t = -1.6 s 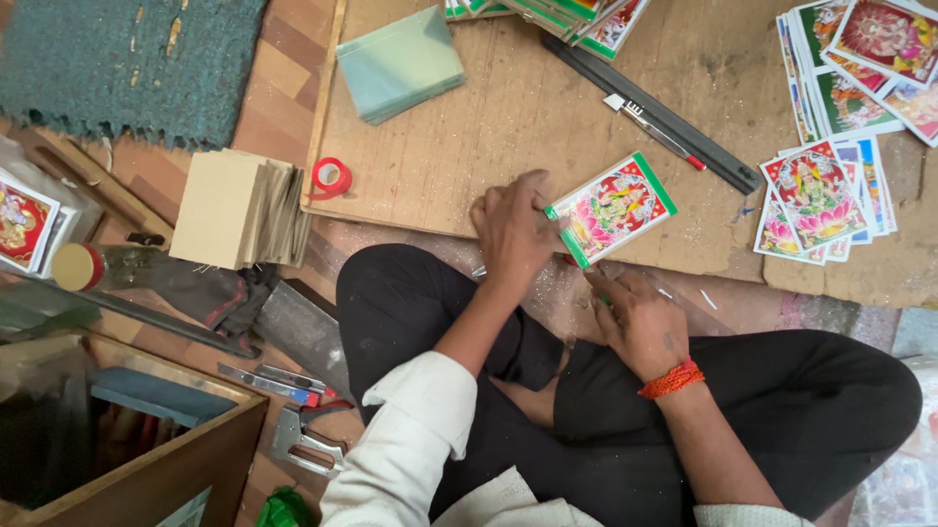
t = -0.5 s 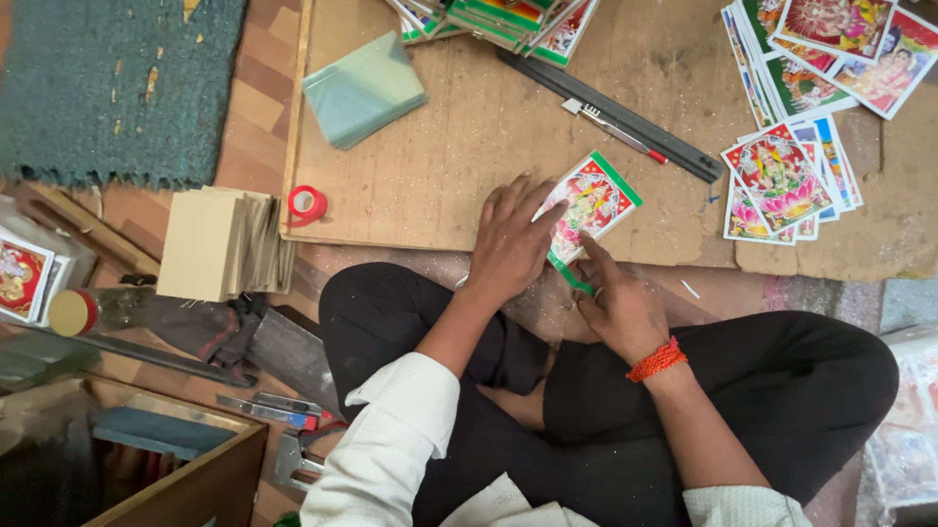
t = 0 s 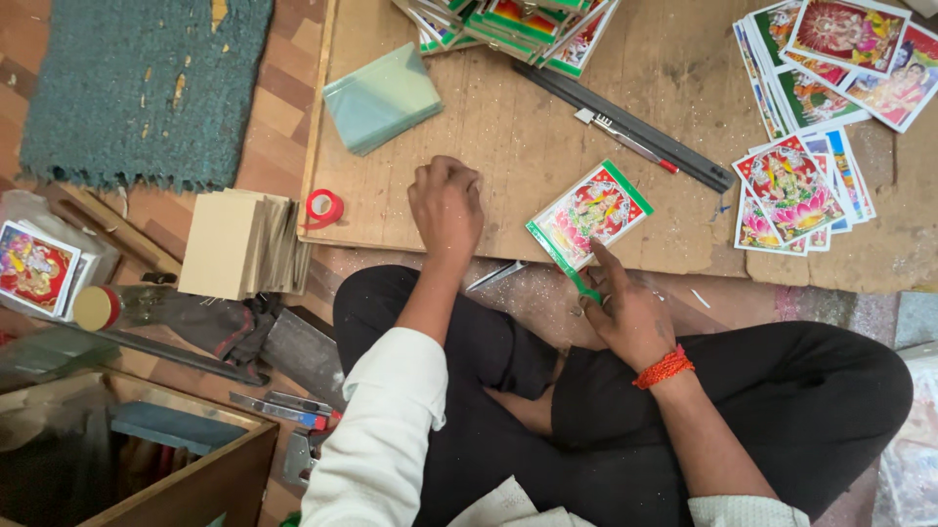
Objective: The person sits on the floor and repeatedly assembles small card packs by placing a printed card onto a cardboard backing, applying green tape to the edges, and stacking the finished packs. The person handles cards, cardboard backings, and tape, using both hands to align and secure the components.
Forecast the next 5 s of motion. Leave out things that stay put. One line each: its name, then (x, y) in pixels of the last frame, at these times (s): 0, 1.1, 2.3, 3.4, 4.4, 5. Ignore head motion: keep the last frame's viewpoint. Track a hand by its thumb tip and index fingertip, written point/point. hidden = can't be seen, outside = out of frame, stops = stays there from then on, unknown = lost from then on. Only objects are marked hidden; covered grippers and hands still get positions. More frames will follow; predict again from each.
green-taped card pack: (589, 217) (589, 216) outside hidden hidden hidden
green tape roll: (594, 299) (599, 289) (637, 244) (662, 226) hidden hidden
brown cardboard backing: (218, 244) (218, 244) (218, 244) (289, 186) (574, 215) (579, 217)
printed deity card with pink lotus: (788, 189) (788, 189) (788, 189) (784, 173) (585, 216) (577, 216)
left hand: (474, 190)/(476, 178) (538, 302)/(558, 279) outside (323, 224)/(266, 195) (521, 230)/(511, 202) (539, 237)/(519, 212)
right hand: (584, 302)/(597, 239) (604, 284)/(596, 240) (640, 242)/(646, 220) (771, 219)/(827, 177) (617, 198)/(632, 154) (632, 209)/(643, 193)

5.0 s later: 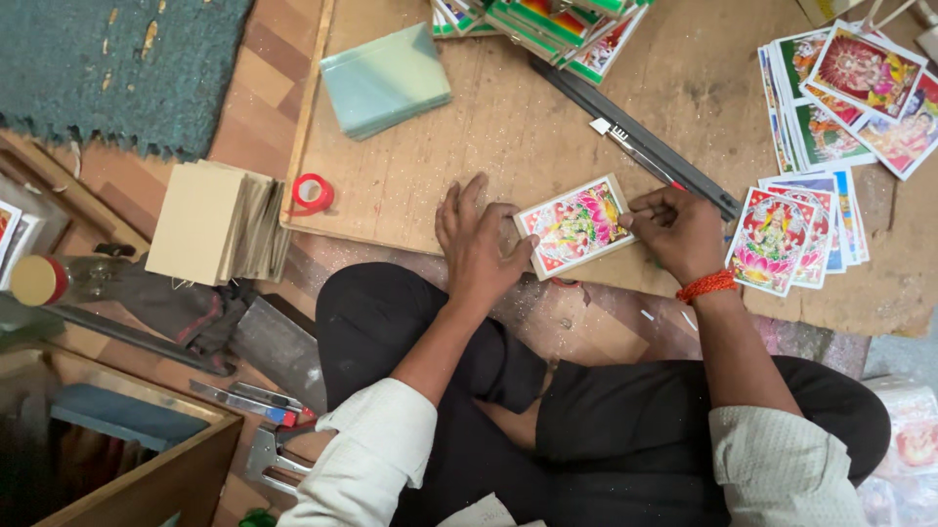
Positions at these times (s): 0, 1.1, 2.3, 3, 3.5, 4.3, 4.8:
green tape roll: hidden (669, 260) (580, 304) (560, 305) (562, 308) (563, 304) (563, 297)
left hand: (532, 242)/(514, 215) (531, 236)/(510, 209) (549, 286)/(548, 288) (515, 218)/(509, 214) (518, 221)/(513, 217) (546, 262)/(519, 214) (523, 212)/(518, 211)
right hand: (626, 222)/(639, 207) (660, 220)/(662, 208) (573, 309)/(581, 298) (550, 310)/(555, 284) stops

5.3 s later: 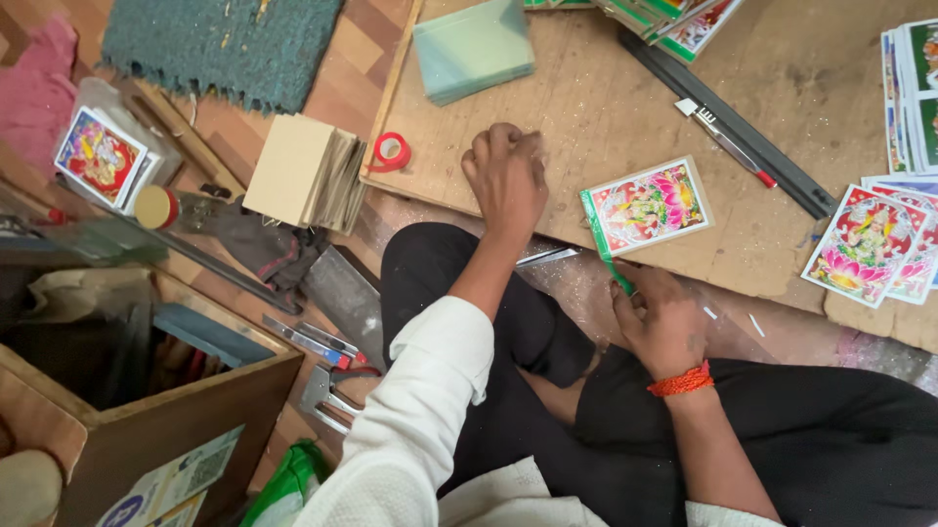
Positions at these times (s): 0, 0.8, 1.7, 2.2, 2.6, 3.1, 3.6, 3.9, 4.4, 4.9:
green tape roll: (624, 283) (629, 279) (623, 283) (599, 287) (665, 303) (709, 267) (663, 275) (665, 280) (655, 313) (652, 300)
brown cardboard backing: (648, 208) (646, 208) (644, 208) (647, 209) (635, 212) (645, 240) (670, 218) stops
printed deity card with pink lotus: (648, 208) (646, 208) (644, 208) (646, 209) (635, 212) (645, 240) (671, 218) stops
left hand: (536, 164)/(536, 143) (558, 179)/(564, 174) (575, 271)/(590, 259) (596, 187)/(623, 162) (632, 188)/(645, 147) (602, 232)/(587, 195) (628, 273)/(634, 256) (650, 296)/(649, 280) (619, 259)/(614, 257) (604, 223)/(598, 220)
right hand: (614, 290)/(618, 267) (618, 283)/(637, 244) (629, 281)/(634, 239) (608, 287)/(597, 269) (670, 305)/(656, 284) (719, 266)/(712, 249) (669, 275)/(663, 259) (669, 283)/(677, 266) (645, 307)/(656, 301) (650, 308)/(648, 289)

